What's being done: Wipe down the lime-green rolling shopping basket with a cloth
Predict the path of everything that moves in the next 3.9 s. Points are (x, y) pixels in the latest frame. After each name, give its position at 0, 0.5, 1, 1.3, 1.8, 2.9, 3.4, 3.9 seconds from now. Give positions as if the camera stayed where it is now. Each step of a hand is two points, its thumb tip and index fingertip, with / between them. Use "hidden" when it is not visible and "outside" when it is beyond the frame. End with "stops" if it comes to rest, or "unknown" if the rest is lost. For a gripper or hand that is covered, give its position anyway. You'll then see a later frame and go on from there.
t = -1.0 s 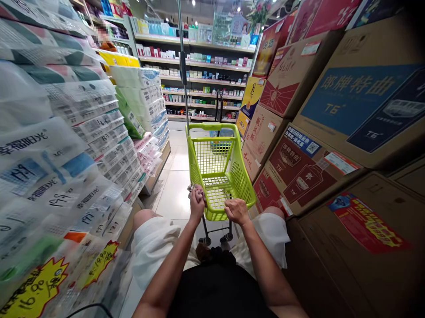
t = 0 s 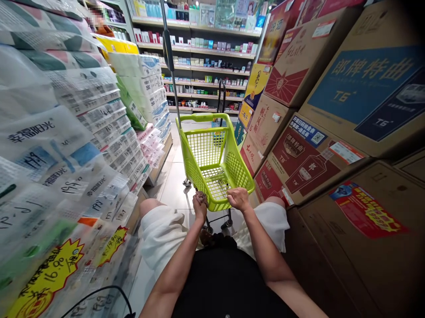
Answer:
small pinkish-grey cloth: (201, 198) (202, 199) (202, 193) (206, 183) (211, 179) (208, 173) (202, 180) (197, 187)
left hand: (204, 194)/(201, 192) (208, 200)/(205, 197) (204, 196)/(201, 192) (207, 190)/(207, 185) (210, 183)/(215, 177) (205, 177)/(209, 173) unknown

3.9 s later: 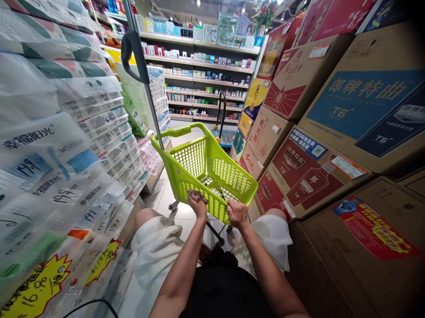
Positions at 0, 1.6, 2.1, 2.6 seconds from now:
small pinkish-grey cloth: (197, 197) hidden (187, 187) hidden

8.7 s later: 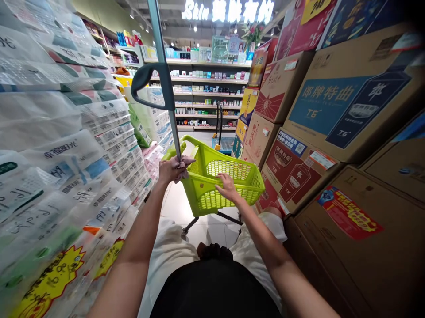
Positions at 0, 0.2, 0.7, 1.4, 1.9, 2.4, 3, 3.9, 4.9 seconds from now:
small pinkish-grey cloth: (180, 166) (181, 165) (182, 164) (182, 171) (183, 168) (180, 166) (182, 178) (186, 195) (189, 195)
left hand: (186, 166)/(179, 167) (188, 166)/(181, 167) (186, 164)/(183, 164) (186, 170)/(183, 166) (187, 171)/(179, 163) (184, 169)/(175, 158) (188, 187)/(179, 181) (183, 192)/(182, 192) (186, 193)/(181, 196)
right hand: (216, 184)/(214, 178) (205, 189)/(199, 179) unknown

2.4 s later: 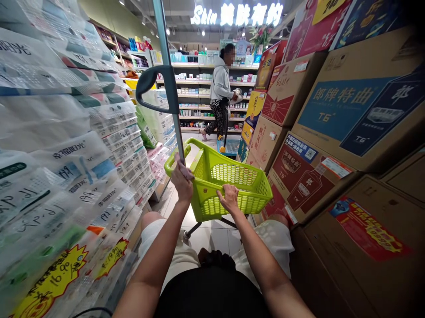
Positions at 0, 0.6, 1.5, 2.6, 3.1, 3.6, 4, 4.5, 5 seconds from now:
small pinkish-grey cloth: (184, 170) (186, 181) (190, 198) (192, 199) (189, 197) (190, 201) (199, 206) (193, 195) (188, 188)
left hand: (188, 172)/(179, 161) (192, 190)/(183, 184) (187, 196)/(186, 196) (190, 197)/(185, 199) (200, 192)/(191, 194) (193, 196)/(188, 201) (198, 198)/(198, 203) (185, 189)/(186, 188) (196, 187)/(187, 183)
right hand: (219, 190)/(221, 190) (220, 192)/(222, 190) (220, 195)/(223, 192) (222, 196)/(223, 190) (223, 198)/(223, 191) (224, 199)/(224, 192) (234, 195)/(233, 188) (227, 196)/(224, 184) (227, 194)/(225, 183)

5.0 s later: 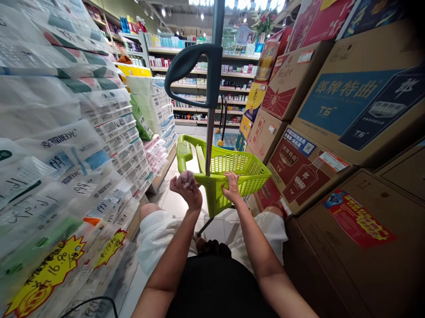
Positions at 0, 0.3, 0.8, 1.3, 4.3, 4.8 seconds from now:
small pinkish-grey cloth: (186, 180) (192, 174) (196, 168) (194, 182) (200, 177) (183, 165)
left hand: (194, 179)/(185, 175) (197, 174)/(199, 169) (206, 171)/(197, 172) (206, 181)/(204, 179) (206, 180)/(207, 174) (187, 161)/(185, 161)
right hand: (224, 186)/(222, 176) (224, 186)/(221, 176) (225, 186)/(222, 175) (214, 189)/(210, 178) (233, 185)/(236, 173) (226, 182)/(222, 188)

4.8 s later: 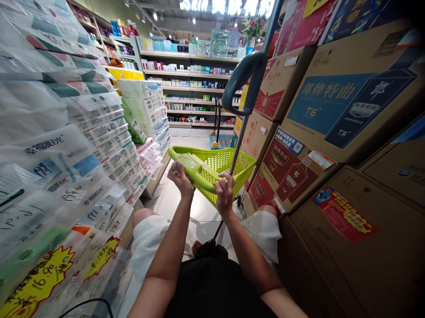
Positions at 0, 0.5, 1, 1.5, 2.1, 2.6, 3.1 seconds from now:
small pinkish-grey cloth: (177, 170) (179, 172) (208, 170) (211, 161) (222, 165) (198, 173) (190, 168)
left hand: (180, 165)/(178, 165) (189, 172)/(190, 169) (206, 171)/(211, 166) (214, 162)/(213, 164) (224, 170)/(227, 170) (203, 177)/(205, 171) (194, 173)/(196, 168)
right hand: (219, 185)/(216, 192) (234, 185)/(228, 190) (232, 180)/(230, 186) (229, 180)/(228, 185) (241, 181)/(238, 188) (247, 179)/(243, 183) (238, 182)/(235, 181)

